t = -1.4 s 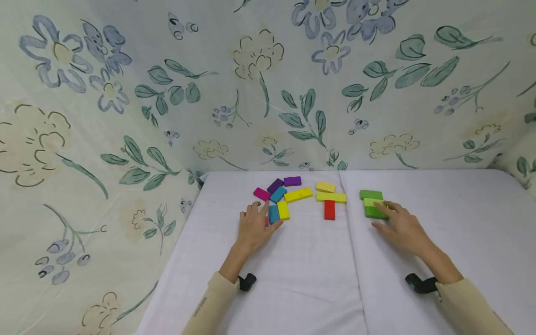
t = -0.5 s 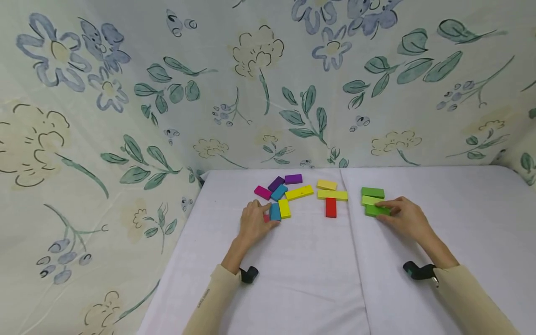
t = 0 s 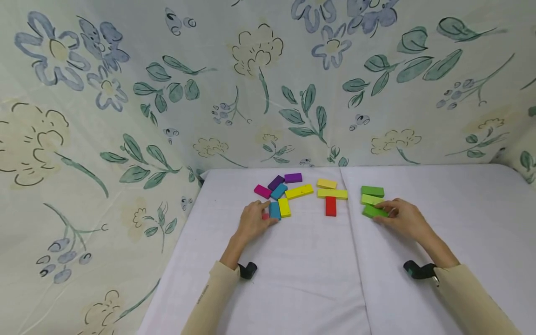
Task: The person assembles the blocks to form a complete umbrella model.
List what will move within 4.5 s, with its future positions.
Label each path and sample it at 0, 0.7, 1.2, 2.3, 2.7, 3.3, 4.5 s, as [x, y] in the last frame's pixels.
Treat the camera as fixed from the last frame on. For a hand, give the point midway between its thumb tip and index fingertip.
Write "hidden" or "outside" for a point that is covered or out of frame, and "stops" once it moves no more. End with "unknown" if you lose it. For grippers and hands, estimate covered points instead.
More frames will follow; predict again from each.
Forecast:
blue block: [275, 211] [275, 214] [278, 218] [294, 229] [298, 229] [304, 227] [308, 227]
green block: [375, 212] [365, 217] [357, 219] [345, 229] [342, 231] [337, 236] [326, 249]
left hand: [279, 211] [279, 215] [283, 218] [299, 229] [303, 231] [309, 229] [310, 226]
right hand: [381, 215] [370, 218] [361, 220] [349, 231] [346, 233] [341, 239] [331, 247]

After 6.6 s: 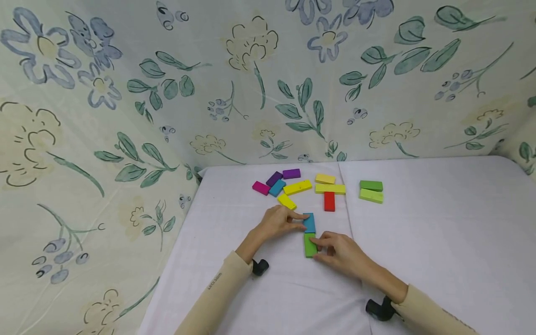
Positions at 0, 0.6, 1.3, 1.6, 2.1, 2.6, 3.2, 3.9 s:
red block: [329, 201] [329, 201] [329, 201] [329, 201] [328, 201] [315, 206] [310, 208] [309, 207]
left hand: [312, 223] [315, 223] [315, 224] [315, 227] [316, 230] stops
right hand: [317, 250] [317, 250] [316, 250] [322, 236] [336, 200] [320, 203] [315, 207] [313, 207]

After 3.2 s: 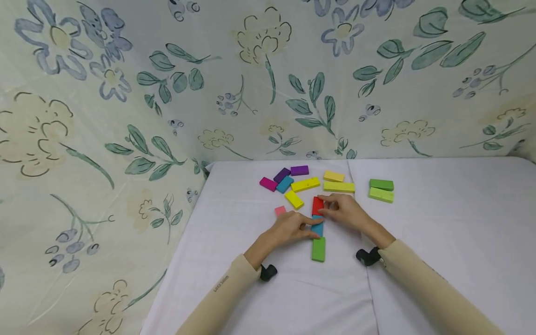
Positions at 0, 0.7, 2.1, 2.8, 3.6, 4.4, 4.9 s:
right hand: [323, 206] [321, 205] [330, 217] [324, 228] stops

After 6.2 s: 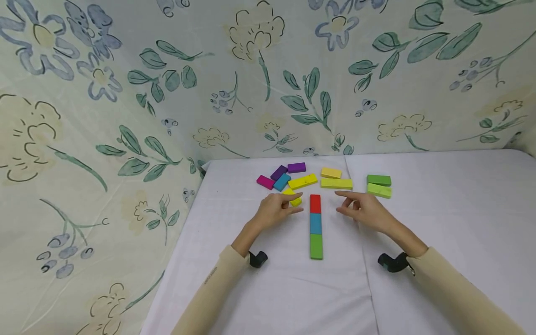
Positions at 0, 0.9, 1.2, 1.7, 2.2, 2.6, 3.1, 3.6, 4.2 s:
left hand: [307, 203] [310, 183] [308, 181] [306, 187] stops
right hand: [342, 204] [346, 184] [348, 184] [347, 189] [345, 191] [341, 191] stops

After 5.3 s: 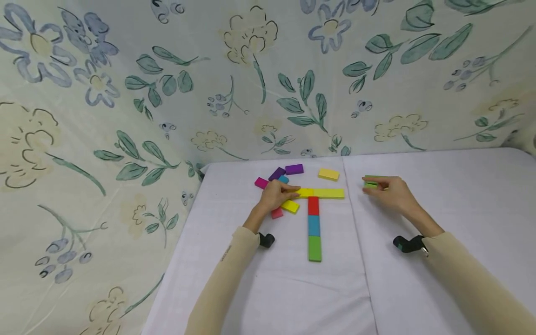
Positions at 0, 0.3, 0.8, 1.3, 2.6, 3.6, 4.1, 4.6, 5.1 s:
light green block: [370, 187] [376, 190] [364, 187] [350, 183] [342, 186] [345, 182] stops
right hand: [369, 185] [385, 190] [374, 189] [358, 186] [349, 184] [353, 180] [352, 182] [351, 182] [358, 175]

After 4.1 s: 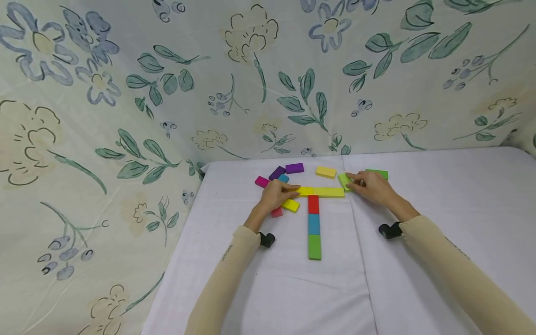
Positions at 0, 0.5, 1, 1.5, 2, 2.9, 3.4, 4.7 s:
green block: [379, 174] [379, 174] [377, 173] [376, 173] [368, 175] [335, 157] [321, 161] [304, 166]
short pale yellow block: [326, 172] [326, 172] [326, 172] [326, 172] [326, 172] [326, 172] [324, 172] [304, 178]
right hand: [352, 181] [351, 181] [358, 173] [381, 171] [375, 176] [343, 159] [332, 163] [313, 170]

